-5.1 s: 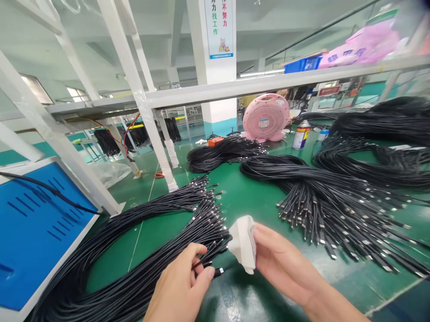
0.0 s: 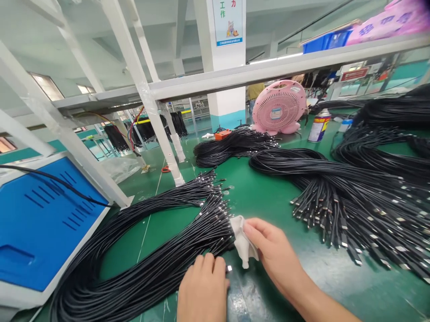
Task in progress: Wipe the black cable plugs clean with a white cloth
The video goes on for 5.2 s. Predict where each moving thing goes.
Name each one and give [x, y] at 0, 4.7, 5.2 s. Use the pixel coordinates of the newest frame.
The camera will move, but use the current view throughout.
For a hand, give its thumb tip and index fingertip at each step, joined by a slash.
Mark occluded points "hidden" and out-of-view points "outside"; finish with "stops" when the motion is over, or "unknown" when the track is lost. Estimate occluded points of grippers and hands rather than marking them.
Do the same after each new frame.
white cloth: [242, 240] [224, 255] [230, 246]
right hand: [243, 224]/[236, 231] [224, 236]/[221, 247] [232, 230]/[226, 234]

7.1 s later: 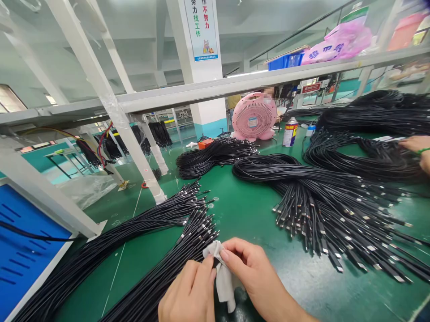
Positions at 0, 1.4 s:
left hand: [208, 272]/[212, 260] [208, 273]/[216, 275]

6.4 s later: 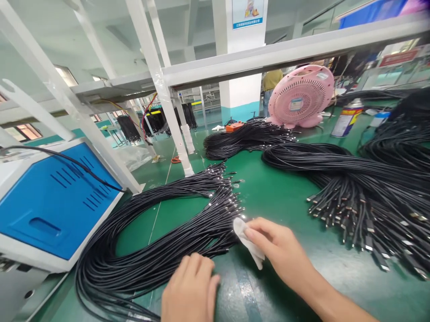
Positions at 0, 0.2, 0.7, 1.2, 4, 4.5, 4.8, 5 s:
white cloth: [247, 240] [256, 236] [274, 236] [262, 237] [248, 244] [250, 246] [254, 238] [252, 242]
black cable with plug: hidden hidden [230, 248] [243, 239] hidden hidden hidden [238, 231]
right hand: [245, 229]/[244, 240] [253, 221]/[252, 232] [278, 222]/[271, 228] [263, 224]/[252, 227] [247, 226]/[239, 234] [248, 225]/[243, 238] [253, 222]/[245, 232] [249, 223]/[245, 237]

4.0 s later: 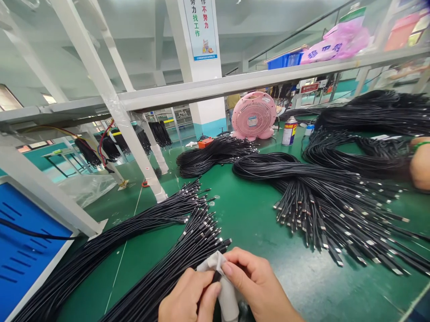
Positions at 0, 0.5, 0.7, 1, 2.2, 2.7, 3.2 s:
white cloth: [224, 284] [226, 286] [228, 274] [228, 279] [231, 267] [233, 266] [233, 272]
black cable with plug: hidden hidden hidden [212, 270] hidden hidden [214, 281]
right hand: [220, 261]/[214, 272] [220, 260]/[218, 276] [225, 255]/[220, 267] [222, 256]/[221, 273] [228, 251]/[224, 261] [230, 250]/[225, 257] [228, 255]/[224, 257]

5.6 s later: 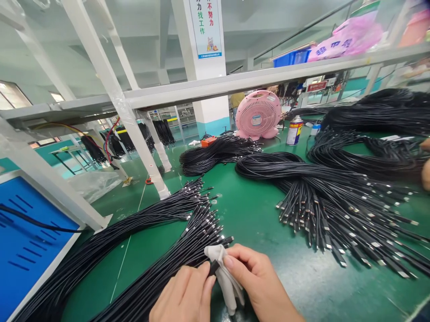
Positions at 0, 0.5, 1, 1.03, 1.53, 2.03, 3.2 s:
white cloth: [225, 276] [224, 279] [223, 282] [223, 282] [221, 285] [219, 280] [227, 268]
right hand: [221, 254]/[218, 269] [220, 259]/[215, 273] [219, 259]/[217, 275] [219, 260]/[217, 276] [219, 260]/[217, 277] [221, 259]/[216, 273] [228, 251]/[222, 258]

